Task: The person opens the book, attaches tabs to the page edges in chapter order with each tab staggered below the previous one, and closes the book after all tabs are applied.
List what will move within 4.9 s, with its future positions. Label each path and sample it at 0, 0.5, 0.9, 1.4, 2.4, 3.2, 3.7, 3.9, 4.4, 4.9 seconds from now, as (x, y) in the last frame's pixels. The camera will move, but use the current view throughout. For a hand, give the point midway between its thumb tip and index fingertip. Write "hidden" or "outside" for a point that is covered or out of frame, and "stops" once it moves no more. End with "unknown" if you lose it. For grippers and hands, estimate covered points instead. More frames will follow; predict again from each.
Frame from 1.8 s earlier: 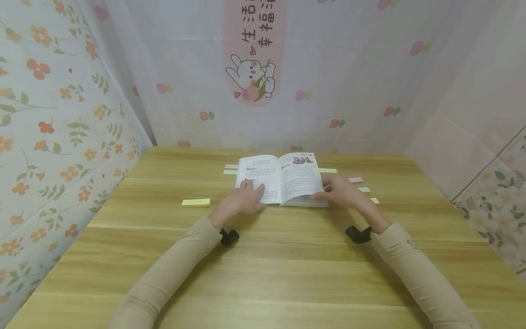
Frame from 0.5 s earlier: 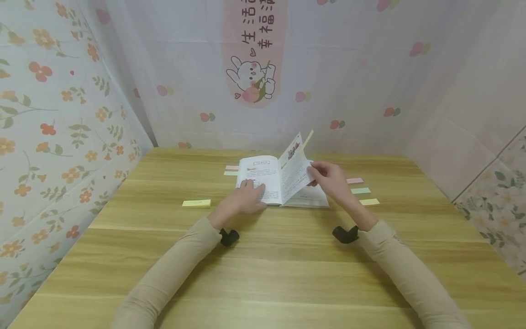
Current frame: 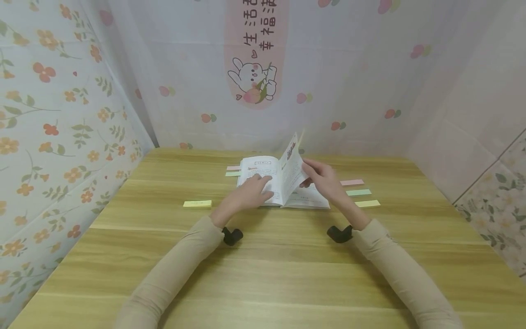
left hand: (275, 185) (284, 174) (288, 166) (284, 160) (263, 166) (249, 180) (244, 197) (243, 200) (243, 204) (251, 199)
right hand: (303, 163) (297, 161) (292, 160) (284, 169) (280, 185) (278, 188) (276, 190) stops

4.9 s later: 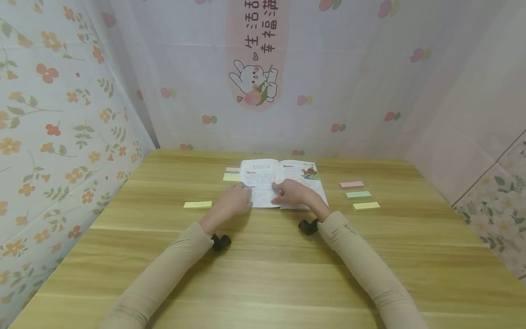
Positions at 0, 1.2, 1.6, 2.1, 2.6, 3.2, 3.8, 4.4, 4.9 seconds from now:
right hand: (275, 194) (275, 175) (276, 169) (275, 169) (275, 177) (276, 189) (278, 198) stops

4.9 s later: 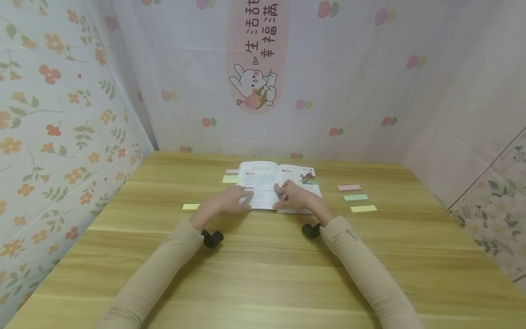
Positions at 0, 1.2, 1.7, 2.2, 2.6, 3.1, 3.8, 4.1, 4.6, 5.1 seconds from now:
yellow sticky tab with writing: (193, 207) (193, 207) (199, 207) (199, 206) (200, 201) (205, 192) (217, 179) (223, 174) (235, 168) (248, 167)
yellow sticky tab: hidden hidden hidden hidden (201, 205) (207, 196) (219, 183) (225, 176) (236, 172) (249, 171)
left hand: (253, 200) (217, 207) (200, 209) (194, 207) (194, 202) (200, 193) (213, 182) (218, 177) (230, 171) (244, 170)
right hand: (276, 196) (277, 195) (277, 196) (277, 195) (277, 196) (278, 196) (282, 189) (283, 184) (285, 171) (281, 165)

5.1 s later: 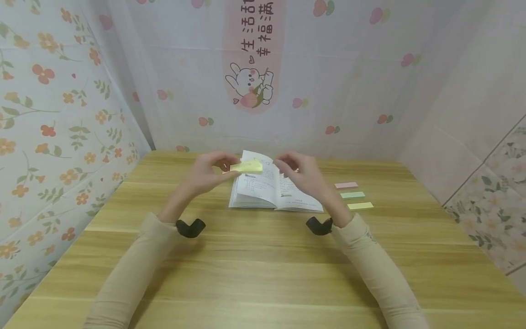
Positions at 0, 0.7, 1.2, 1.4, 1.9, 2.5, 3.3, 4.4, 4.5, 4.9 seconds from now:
yellow sticky tab with writing: (246, 165) (254, 170) (254, 170) (254, 169) (263, 160) (284, 147) (315, 135) (335, 129) (335, 130) (341, 127)
yellow sticky tab: (247, 169) (253, 172) (253, 171) (252, 170) (250, 164) (264, 162) (288, 168) (335, 191) (338, 193) (351, 202)
left hand: (241, 169) (251, 173) (251, 172) (249, 171) (246, 165) (258, 165) (283, 170) (332, 191) (336, 193) (348, 203)
right hand: (278, 163) (271, 171) (271, 172) (270, 172) (281, 162) (303, 151) (334, 140) (354, 136) (354, 136) (359, 135)

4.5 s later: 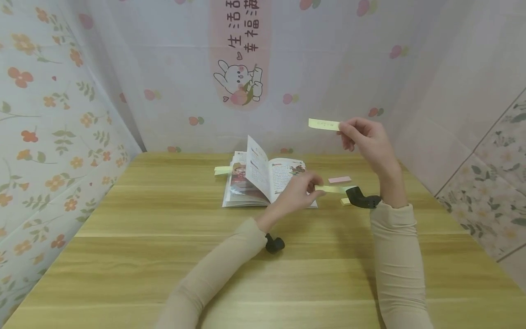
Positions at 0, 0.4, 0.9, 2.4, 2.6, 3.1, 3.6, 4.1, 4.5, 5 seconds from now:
yellow sticky tab with writing: (324, 125) (330, 123) (342, 124) (355, 124) (354, 125) (350, 126) (346, 128) (339, 133) (338, 133) (327, 148)
yellow sticky tab: (330, 189) (340, 196) (353, 201) (365, 209) (347, 208) stops
left hand: (327, 189) (341, 198) (351, 204) (351, 213) (350, 206) (324, 191) (308, 184) (296, 179) (289, 185) (293, 188)
right hand: (343, 131) (348, 130) (359, 131) (371, 131) (370, 132) (367, 133) (363, 135) (355, 138) (354, 139) (342, 151)

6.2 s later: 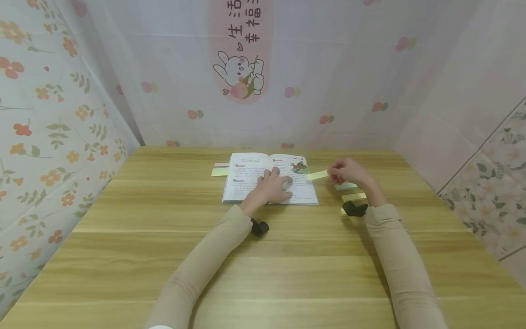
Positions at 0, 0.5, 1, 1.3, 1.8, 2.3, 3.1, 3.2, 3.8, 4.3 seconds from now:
yellow sticky tab with writing: (317, 175) (318, 179) (319, 182) (319, 183) (319, 183) (320, 184) (321, 184) (319, 184) (313, 184) (312, 183)
left hand: (294, 187) (294, 187) (295, 187) (296, 187) (302, 187) (310, 188) (311, 190) (311, 190) (310, 191) (306, 189)
right hand: (332, 173) (333, 178) (332, 181) (332, 182) (331, 182) (331, 182) (327, 175) (323, 178) (315, 184) (317, 186)

